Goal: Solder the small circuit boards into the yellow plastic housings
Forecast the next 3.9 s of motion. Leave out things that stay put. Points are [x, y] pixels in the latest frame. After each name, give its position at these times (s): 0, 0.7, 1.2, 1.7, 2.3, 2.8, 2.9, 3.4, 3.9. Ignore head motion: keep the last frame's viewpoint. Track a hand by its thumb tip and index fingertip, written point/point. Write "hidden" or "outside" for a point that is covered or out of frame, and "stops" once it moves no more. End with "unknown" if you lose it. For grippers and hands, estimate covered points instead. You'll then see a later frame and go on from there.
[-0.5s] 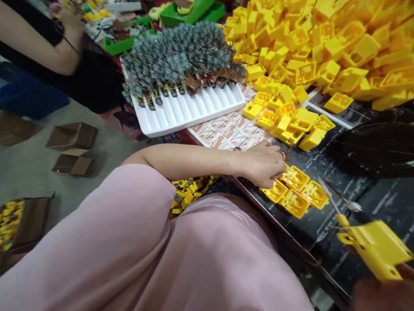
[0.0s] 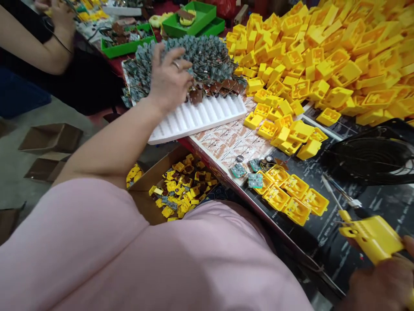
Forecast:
yellow soldering gun: hidden outside [410, 250] outside [338, 253] [371, 270] [373, 271] [366, 263] [366, 267]
small wired circuit board: hidden [363, 237] [351, 233] hidden hidden hidden hidden hidden hidden
left hand: [198, 80]/[197, 89] [348, 226]/[327, 214] [382, 226]/[353, 221] [286, 192]/[276, 192] [286, 191]/[277, 191] [286, 192]/[276, 192] [286, 191]/[276, 191] [286, 191]/[275, 191] [291, 198]/[276, 195]

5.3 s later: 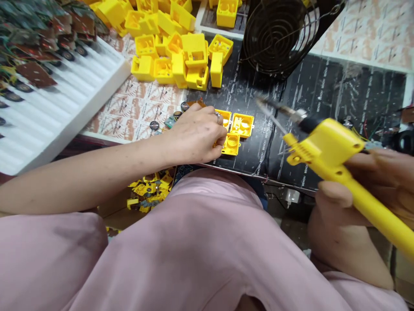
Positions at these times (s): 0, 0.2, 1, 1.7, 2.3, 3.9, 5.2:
yellow soldering gun: hidden [310, 125] [284, 106] [277, 102] [247, 62] outside [299, 149]
small wired circuit board: hidden hidden hidden [83, 4] [198, 108] [268, 128] hidden
left hand: [218, 141]/[212, 146] [218, 141]/[217, 140] [159, 98]/[163, 71] outside [213, 103]/[200, 108] [256, 125]/[256, 133] [221, 115]/[218, 120]

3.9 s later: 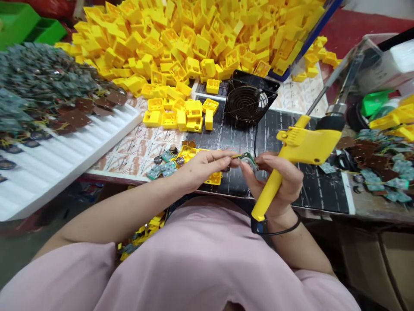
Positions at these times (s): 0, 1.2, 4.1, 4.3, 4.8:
yellow soldering gun: [309, 145] [274, 172] [261, 172] [280, 161] [275, 171]
batch of yellow plastic housings: [216, 165] [216, 165] [216, 165] [216, 165] [169, 191]
left hand: [242, 160]/[243, 163] [214, 150]/[212, 154] [213, 160]/[208, 164] [213, 161]/[209, 163] [162, 193]/[175, 184]
right hand: [242, 164]/[262, 159] [281, 180]/[287, 163] [272, 187]/[269, 187] [277, 170]/[294, 150] [274, 176]/[292, 166]

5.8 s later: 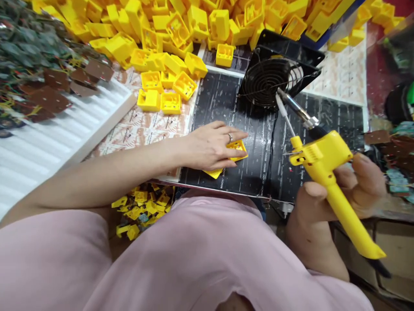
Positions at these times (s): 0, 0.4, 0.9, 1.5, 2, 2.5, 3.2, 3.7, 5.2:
yellow soldering gun: [325, 156] [258, 134] [280, 155] [261, 156] [241, 101] [263, 125] [241, 120] [240, 122] [250, 143]
yellow plastic housing: [237, 150] [235, 153] [250, 173] [238, 174] [232, 177] stops
yellow plastic housing: [213, 172] [219, 167] [227, 165] [219, 172] [210, 171] stops
yellow plastic housing: hidden [219, 137] [221, 139] [221, 139] [228, 130] [242, 151] [236, 152] stops
yellow plastic housing: hidden [204, 136] [197, 132] [197, 132] [202, 121] [223, 147] [223, 146] [223, 148] [219, 148]
yellow plastic housing: hidden hidden hidden [195, 153] [195, 153] [195, 153] [195, 153] [205, 140] [204, 139]
yellow plastic housing: hidden [175, 144] [176, 143] [176, 143] [176, 143] [176, 143] [176, 143] hidden [197, 171]
left hand: [232, 157]/[239, 152] [214, 168]/[222, 159] [228, 156]/[234, 152] [213, 178]/[223, 164] [204, 116]/[207, 113] [210, 137]/[215, 139] [193, 108]/[195, 105] [208, 126]/[197, 118] [211, 183]/[219, 140]
right hand: [300, 188]/[355, 156] [235, 165]/[234, 154] [244, 187]/[252, 170] [237, 185]/[241, 176] [226, 137]/[220, 123] [244, 161]/[241, 146] [223, 156]/[220, 141] [222, 157]/[221, 142] [224, 193]/[229, 161]

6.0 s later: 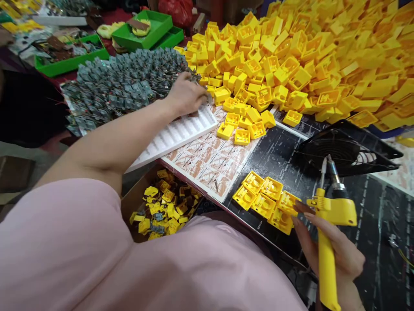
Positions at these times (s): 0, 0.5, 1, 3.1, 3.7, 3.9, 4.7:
yellow soldering gun: [335, 212] [302, 174] [307, 183] [389, 251] [286, 215] [281, 214] [304, 215]
left hand: [212, 92]/[209, 97] [251, 183]/[252, 181] [262, 193]/[264, 173] [241, 178]/[240, 179] [243, 180]/[238, 176] [242, 179]/[238, 176] [250, 173]/[246, 174]
right hand: [295, 221]/[311, 208] [263, 196]/[268, 187] [259, 201]/[272, 194] outside [278, 227]/[295, 236] [275, 232]/[289, 239] [297, 227]/[326, 214]

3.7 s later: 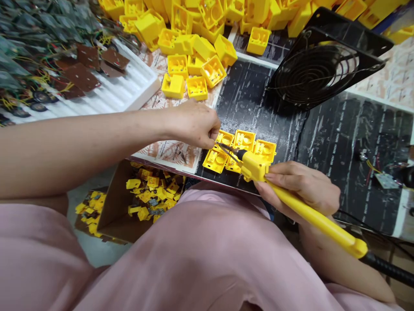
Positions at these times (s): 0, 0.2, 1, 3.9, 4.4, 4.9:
yellow soldering gun: [255, 167] [250, 168] [273, 161] [313, 140] [320, 154] [288, 156]
small wired circuit board: hidden hidden hidden [138, 35] [258, 159] [234, 176]
left hand: [213, 143]/[205, 140] [212, 142]/[205, 141] [216, 133]/[213, 135] outside/[129, 39] [242, 157]/[243, 160] [252, 166]/[236, 159]
right hand: [249, 181]/[264, 186] [246, 187]/[259, 191] [269, 175]/[294, 153] [272, 167]/[282, 149] [262, 167]/[267, 167] [240, 177]/[246, 182]

